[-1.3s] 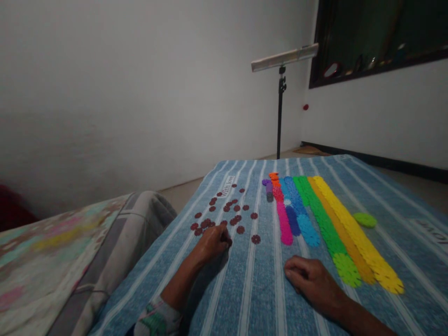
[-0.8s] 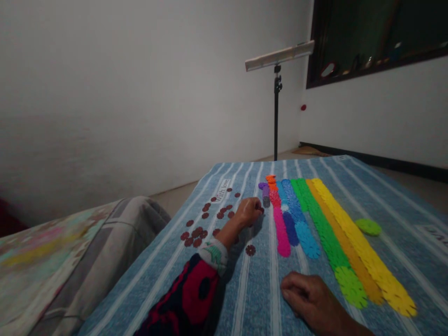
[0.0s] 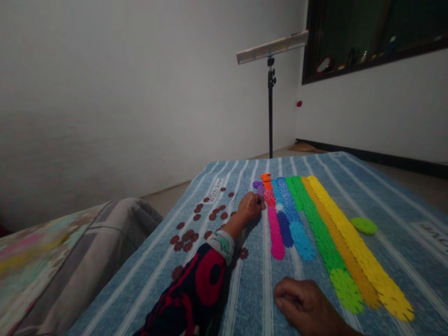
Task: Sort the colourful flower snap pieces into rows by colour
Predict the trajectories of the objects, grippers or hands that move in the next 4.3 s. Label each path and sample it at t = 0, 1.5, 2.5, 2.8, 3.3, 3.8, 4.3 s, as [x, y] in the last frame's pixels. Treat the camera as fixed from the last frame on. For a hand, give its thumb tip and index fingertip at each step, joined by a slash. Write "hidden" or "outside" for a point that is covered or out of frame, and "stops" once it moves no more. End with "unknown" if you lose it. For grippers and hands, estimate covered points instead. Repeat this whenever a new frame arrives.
brown flower snap piece: [244, 253] [244, 253] [228, 242] [228, 243] [229, 244] [226, 232] [227, 231]
left hand: [261, 205]/[261, 204] [231, 243]/[230, 247] [226, 246]/[225, 248] [228, 247]/[225, 250] [228, 249]/[225, 246] [225, 235]/[227, 232] [225, 237]/[227, 232]

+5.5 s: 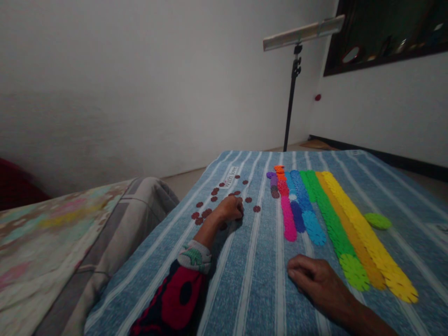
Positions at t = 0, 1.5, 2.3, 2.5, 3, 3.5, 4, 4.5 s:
brown flower snap piece: [240, 214] [274, 192] [275, 193] stops
brown flower snap piece: [257, 209] hidden hidden hidden [255, 208] [252, 204] [249, 201] hidden
left hand: [237, 217]/[242, 216] [269, 196]/[274, 194] [269, 195]/[274, 193] [260, 194]/[265, 191] [256, 208]/[254, 210] unknown

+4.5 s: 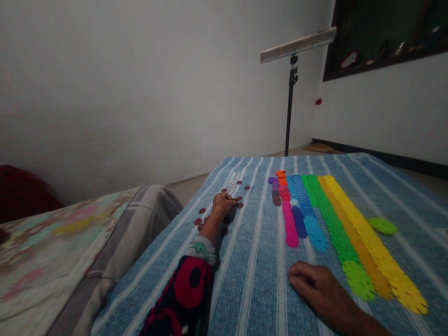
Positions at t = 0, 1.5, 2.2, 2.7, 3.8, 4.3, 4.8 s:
brown flower snap piece: hidden [229, 204] [235, 206] [244, 204] [279, 202] [278, 207] [278, 207]
brown flower snap piece: hidden hidden hidden [244, 204] [279, 202] [278, 203] hidden

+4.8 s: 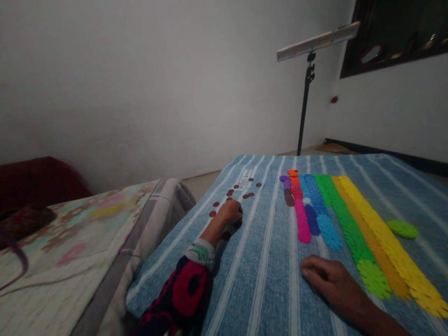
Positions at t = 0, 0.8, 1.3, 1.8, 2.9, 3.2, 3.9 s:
brown flower snap piece: hidden hidden hidden hidden [215, 234] [216, 235] [241, 224]
left hand: [239, 216]/[241, 213] [239, 226]/[237, 225] [235, 229]/[234, 225] [230, 237]/[228, 238] [218, 240]/[219, 241] [217, 240]/[217, 239] [240, 226]/[241, 231]

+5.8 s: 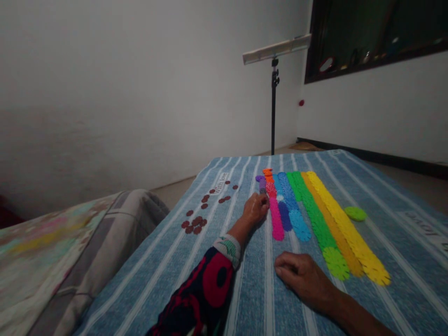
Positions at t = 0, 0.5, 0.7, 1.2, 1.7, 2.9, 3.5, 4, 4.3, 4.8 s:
brown flower snap piece: [186, 225] [186, 225] [186, 225] [188, 228] [191, 232] [187, 228] [193, 227] stops
left hand: [266, 206]/[268, 204] [256, 214]/[257, 210] [228, 216]/[230, 215] [190, 230]/[192, 231] [192, 234]/[193, 235] [189, 230]/[190, 229] [196, 231]/[200, 229] unknown

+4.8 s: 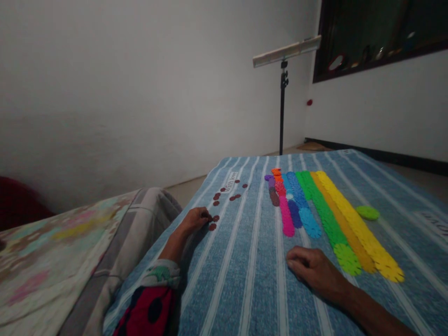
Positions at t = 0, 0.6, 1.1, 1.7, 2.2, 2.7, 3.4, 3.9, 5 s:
brown flower snap piece: [209, 218] [263, 211] [276, 202] [273, 201] [276, 207] stops
brown flower snap piece: [212, 227] [212, 227] [212, 227] [212, 227] [212, 227] [212, 227] [214, 229] [212, 226] [205, 215]
brown flower snap piece: [216, 218] [216, 218] [216, 218] [216, 218] [216, 218] [216, 218] [216, 218] [216, 218] [205, 215]
left hand: [206, 220]/[210, 221] [258, 213]/[262, 212] [273, 205]/[279, 205] [274, 206]/[275, 205] [264, 209]/[266, 206] [213, 224]/[212, 223] [215, 230]/[212, 232] [215, 229]/[212, 228] [206, 220]/[205, 219]

